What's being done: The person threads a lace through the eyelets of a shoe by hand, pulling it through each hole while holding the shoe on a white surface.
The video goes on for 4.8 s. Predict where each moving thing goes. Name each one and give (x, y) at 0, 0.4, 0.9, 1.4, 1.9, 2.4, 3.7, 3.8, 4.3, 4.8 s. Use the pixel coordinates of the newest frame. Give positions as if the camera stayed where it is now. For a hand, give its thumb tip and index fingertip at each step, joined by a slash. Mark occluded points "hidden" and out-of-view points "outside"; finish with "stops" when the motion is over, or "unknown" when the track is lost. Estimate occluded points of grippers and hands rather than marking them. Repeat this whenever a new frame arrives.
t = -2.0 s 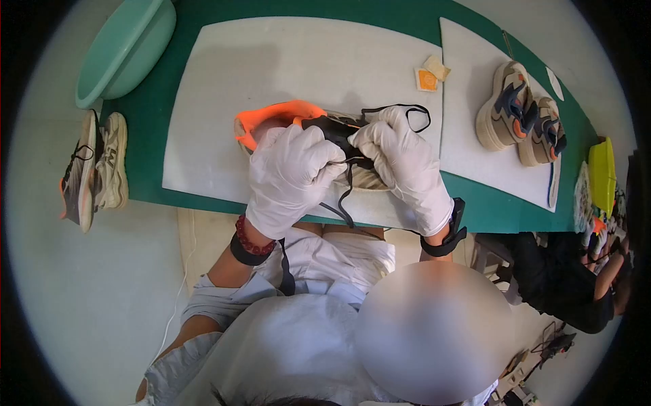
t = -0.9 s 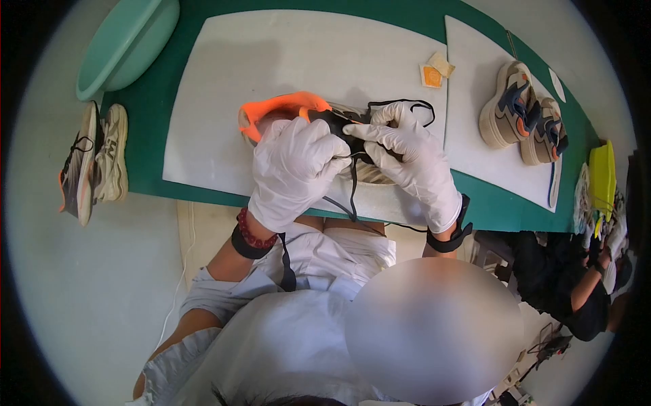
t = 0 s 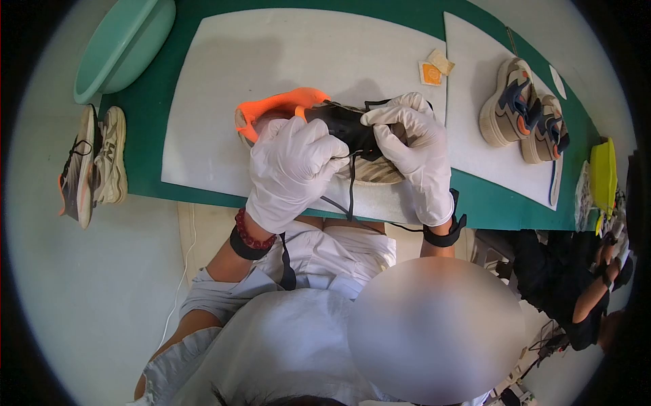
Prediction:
right hand: (380, 129)/(373, 126) (377, 133)/(376, 132) (384, 111)/(384, 111) (356, 151)/(365, 144) (372, 142)/(371, 141) (374, 127)/(370, 123) (369, 146)/(362, 137) (372, 144)/(369, 134) (369, 123)/(373, 117) (382, 113)/(386, 111)

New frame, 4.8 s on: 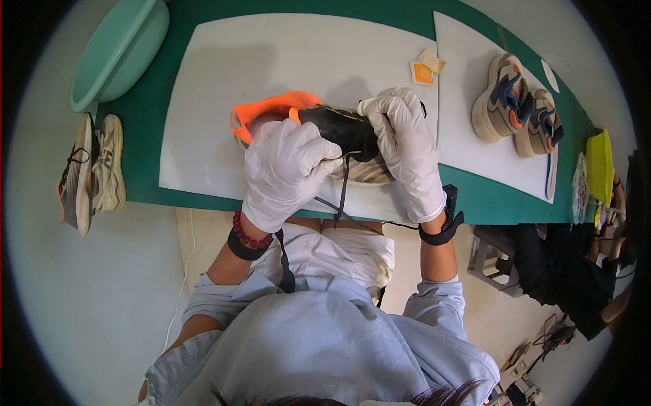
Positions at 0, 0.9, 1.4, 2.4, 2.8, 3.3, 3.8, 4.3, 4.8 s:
right hand: (373, 113)/(376, 111) (353, 142)/(353, 140) (363, 135)/(361, 132) (353, 148)/(346, 138) (364, 135)/(360, 132) (373, 125)/(364, 123) (371, 127)/(359, 123) (354, 142)/(354, 136) (354, 146)/(345, 140)

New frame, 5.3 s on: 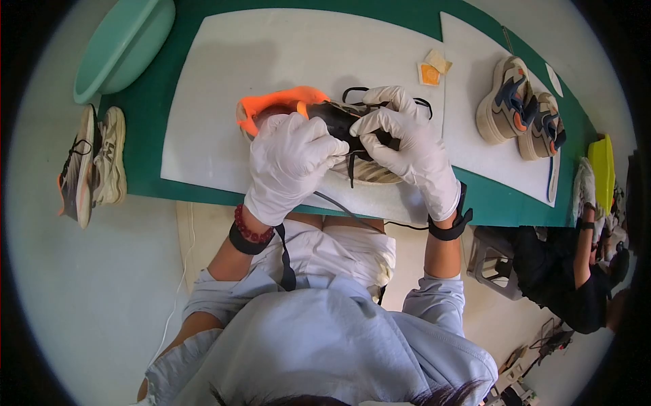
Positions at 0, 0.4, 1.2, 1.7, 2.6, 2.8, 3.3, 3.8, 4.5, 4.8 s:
black shoelace: (353, 151) (355, 150) (353, 150) (354, 149) (363, 127) (352, 100) (357, 101) (357, 101) (361, 102) (381, 97)
left hand: (332, 155)/(338, 147) (333, 158)/(342, 148) (332, 158)/(340, 148) (333, 157)/(341, 148) (332, 160)/(342, 149) (333, 158)/(342, 146) (347, 165)/(348, 141) (351, 167)/(344, 150) (353, 160)/(346, 147) (352, 159)/(343, 149)
right hand: (367, 138)/(362, 132) (370, 133)/(365, 128) (362, 149)/(357, 139) (364, 138)/(366, 132) (372, 127)/(371, 123) (366, 143)/(354, 124) (363, 140)/(359, 130) (359, 139)/(359, 129) (370, 125)/(375, 118) (410, 92)/(410, 90)

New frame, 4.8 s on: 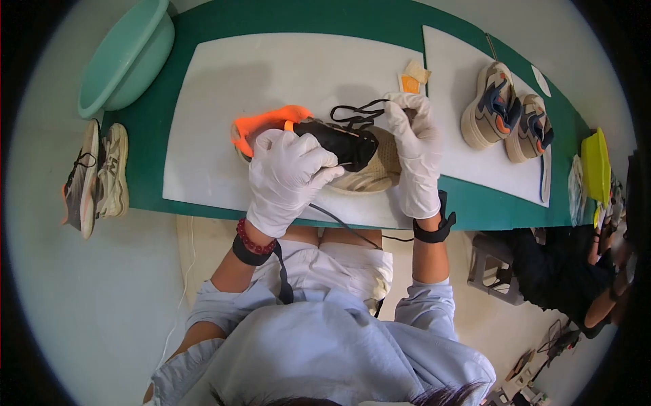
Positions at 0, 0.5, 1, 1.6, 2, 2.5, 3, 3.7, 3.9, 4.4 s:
beige sneaker with orange collar: (325, 146) (339, 146) (340, 153) (337, 143) (322, 159) (318, 155) (321, 149) stops
black shoelace: (358, 112) (407, 105) (375, 72) (372, 77) (341, 101) (327, 114) stops
left hand: (337, 172)/(329, 163) (324, 122)/(320, 101) (337, 125)/(327, 122) (327, 121)/(318, 121) (311, 144)/(305, 139) (319, 144)/(315, 130) (314, 134)/(310, 126) (316, 135)/(309, 131) stops
right hand: (388, 105)/(388, 104) (454, 118)/(451, 113) (407, 104)/(415, 84) (350, 154)/(374, 142) (322, 162)/(364, 139) (337, 157)/(344, 151) (331, 165)/(339, 164) (327, 152)/(335, 147) (327, 158)/(334, 157) (325, 151)/(334, 148)

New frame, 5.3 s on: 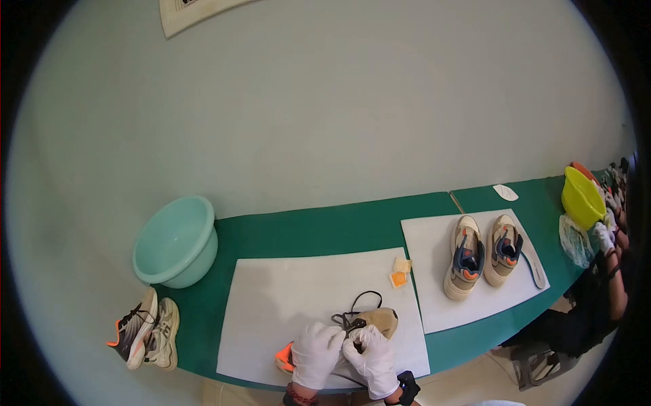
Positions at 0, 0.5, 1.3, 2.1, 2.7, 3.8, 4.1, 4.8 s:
right hand: (343, 342)/(349, 340) (345, 344)/(350, 341) (346, 340)/(350, 339) (348, 344)/(352, 342) (348, 350)/(352, 346) (344, 344)/(350, 344) (345, 346)/(350, 346) (347, 356)/(353, 356)

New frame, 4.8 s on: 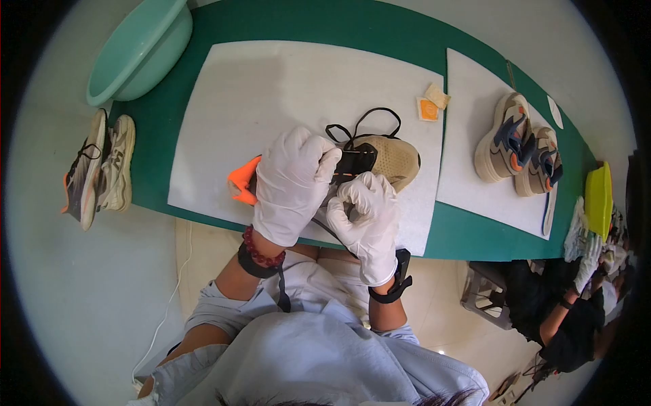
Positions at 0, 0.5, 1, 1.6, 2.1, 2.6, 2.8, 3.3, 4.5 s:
right hand: (335, 200)/(344, 204) (338, 173)/(350, 175) (338, 181)/(346, 189) (332, 187)/(345, 192) (339, 183)/(347, 188) (335, 201)/(346, 203) (335, 203)/(347, 205) (337, 182)/(346, 182) (331, 187)/(347, 197)

